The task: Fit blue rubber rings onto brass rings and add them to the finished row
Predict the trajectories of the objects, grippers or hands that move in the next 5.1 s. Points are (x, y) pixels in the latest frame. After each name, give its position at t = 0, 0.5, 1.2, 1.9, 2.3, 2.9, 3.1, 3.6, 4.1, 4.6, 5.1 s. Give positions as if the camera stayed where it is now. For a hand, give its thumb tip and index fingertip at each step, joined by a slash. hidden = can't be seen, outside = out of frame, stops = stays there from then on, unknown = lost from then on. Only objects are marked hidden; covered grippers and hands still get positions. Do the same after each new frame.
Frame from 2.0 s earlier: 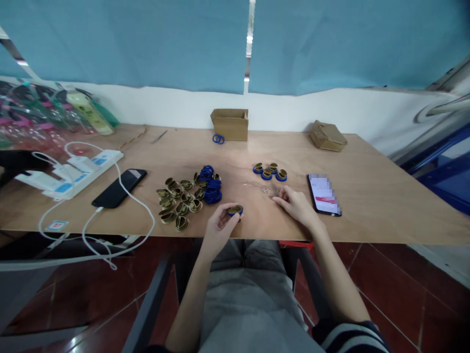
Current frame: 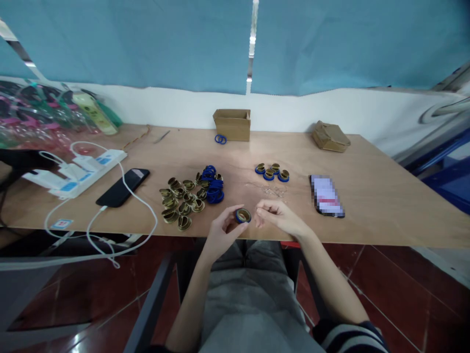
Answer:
brass cap with blue ring: (242, 216) (240, 221) (241, 222) (242, 222) (243, 221) (242, 220) (241, 220) (239, 220) (239, 219) (238, 218) (233, 213)
left hand: (246, 223)/(244, 207) (235, 217)/(241, 209) (238, 219)/(240, 216) (240, 221)/(242, 216) (241, 223)/(241, 216) (237, 221)/(241, 216) (235, 222)/(240, 217) (233, 228)/(237, 222) (233, 228)/(237, 222) (234, 225)/(236, 218) (233, 219)/(230, 205)
right hand: (257, 210)/(258, 220) (248, 211)/(250, 219) (244, 216)/(247, 221) (244, 227)/(250, 228) (245, 227)/(250, 227) (246, 224)/(247, 230) (245, 225)/(247, 231) (251, 225)/(243, 231) (250, 225)/(240, 230) (244, 225)/(239, 226) (239, 225)/(238, 216)

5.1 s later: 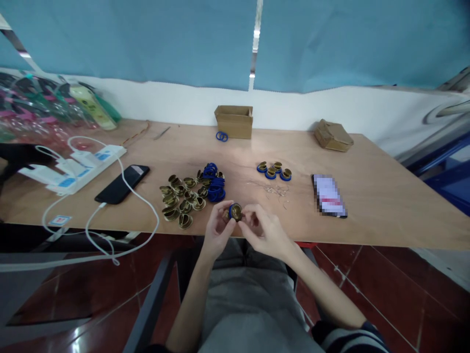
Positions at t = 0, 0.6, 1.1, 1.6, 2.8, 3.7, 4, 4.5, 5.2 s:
brass cap with blue ring: (235, 212) (239, 214) (243, 212) (245, 213) (271, 197) (294, 179) (292, 175) stops
left hand: (235, 218)/(232, 203) (245, 222)/(239, 207) (249, 219)/(237, 206) (248, 219)/(239, 208) (250, 222)/(255, 209) (250, 222)/(258, 219) (250, 222)/(257, 220) (250, 222)/(257, 220) (214, 191)/(215, 190)
right hand: (241, 224)/(241, 215) (239, 221)/(245, 224) (241, 210)/(250, 219) (244, 207)/(253, 216) (273, 195)/(275, 201) (297, 189)/(295, 178) (293, 190)/(289, 183) (279, 196)/(277, 188) (276, 196)/(274, 188)

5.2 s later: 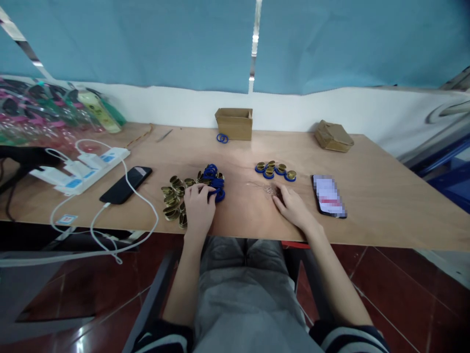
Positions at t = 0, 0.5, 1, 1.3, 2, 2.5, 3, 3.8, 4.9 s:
blue rubber ring: (211, 192) (182, 207) (183, 217) (186, 218) (240, 203) (247, 204) (248, 206) (248, 207) (248, 202)
brass cap: hidden hidden hidden (177, 222) (230, 206) hidden hidden hidden (251, 203)
left hand: (213, 192)/(215, 190) (185, 209)/(184, 205) (190, 221)/(186, 217) (184, 217)/(180, 215) (234, 203)/(238, 201) (242, 204)/(245, 203) (242, 205)/(244, 206) (243, 206)/(244, 208) (239, 202)/(243, 201)
right hand: (274, 197)/(273, 188) (275, 196)/(274, 187) (275, 196)/(273, 187) (276, 196)/(273, 191) (272, 194)/(269, 192) (248, 208)/(245, 202) (251, 210)/(246, 205) (253, 210)/(245, 201) (254, 212)/(251, 192)

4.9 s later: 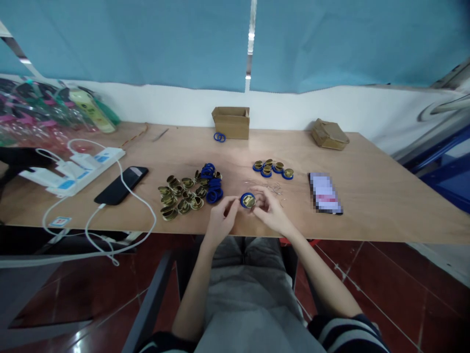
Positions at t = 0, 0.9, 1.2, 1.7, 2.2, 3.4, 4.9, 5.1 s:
left hand: (237, 201)/(242, 200) (240, 204)/(244, 203) (243, 207)/(242, 199) stops
right hand: (253, 210)/(249, 191) (250, 208)/(243, 200) (244, 210)/(237, 204) (268, 194)/(272, 192) (267, 195)/(273, 194) (271, 194)/(271, 190) (270, 196)/(272, 196) (269, 196)/(272, 195)

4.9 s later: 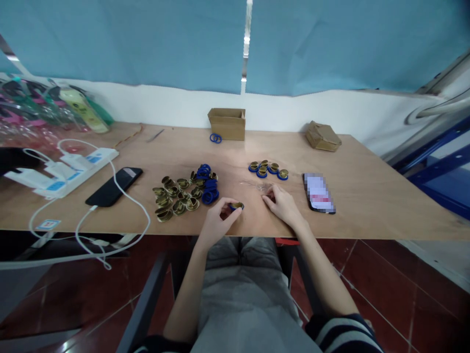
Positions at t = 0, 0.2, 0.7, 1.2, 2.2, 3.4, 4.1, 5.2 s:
blue rubber ring: (236, 207) (236, 207) (236, 207) (236, 207) (236, 207) (234, 208) (238, 220) (242, 216)
brass cap: (236, 205) (237, 205) (236, 205) (236, 205) (237, 206) (234, 208) (240, 219) (239, 221)
left hand: (239, 209)/(238, 205) (240, 209)/(238, 205) (239, 209)/(238, 204) (240, 209)/(238, 205) (239, 209)/(238, 204) (242, 215)/(234, 201) (243, 224)/(240, 211) (237, 227)/(243, 209)
right hand: (265, 196)/(267, 196) (264, 196)/(267, 196) (265, 196)/(268, 196) (265, 196)/(269, 196) (269, 197)/(272, 200) (251, 205)/(253, 213) (247, 214)/(250, 223) (239, 232)/(244, 240)

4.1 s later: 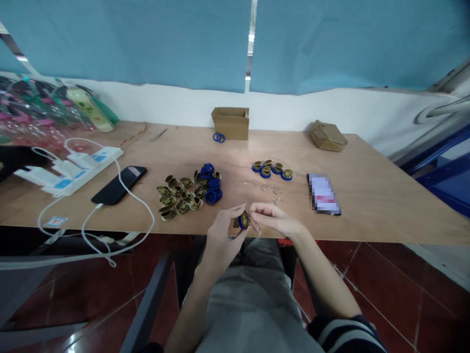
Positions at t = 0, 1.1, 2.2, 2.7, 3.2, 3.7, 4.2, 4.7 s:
left hand: (247, 224)/(244, 211) (242, 228)/(248, 209) (241, 232)/(243, 217) (242, 227)/(244, 212) (246, 229)/(251, 215) (251, 224)/(245, 208) (247, 227)/(238, 208) (239, 220)/(237, 208)
right hand: (252, 215)/(254, 223) (244, 232)/(249, 240) (242, 237)/(243, 235) (252, 230)/(251, 217) (253, 226)/(254, 217) (261, 209)/(262, 206) (258, 215)/(254, 211) (240, 223)/(243, 219)

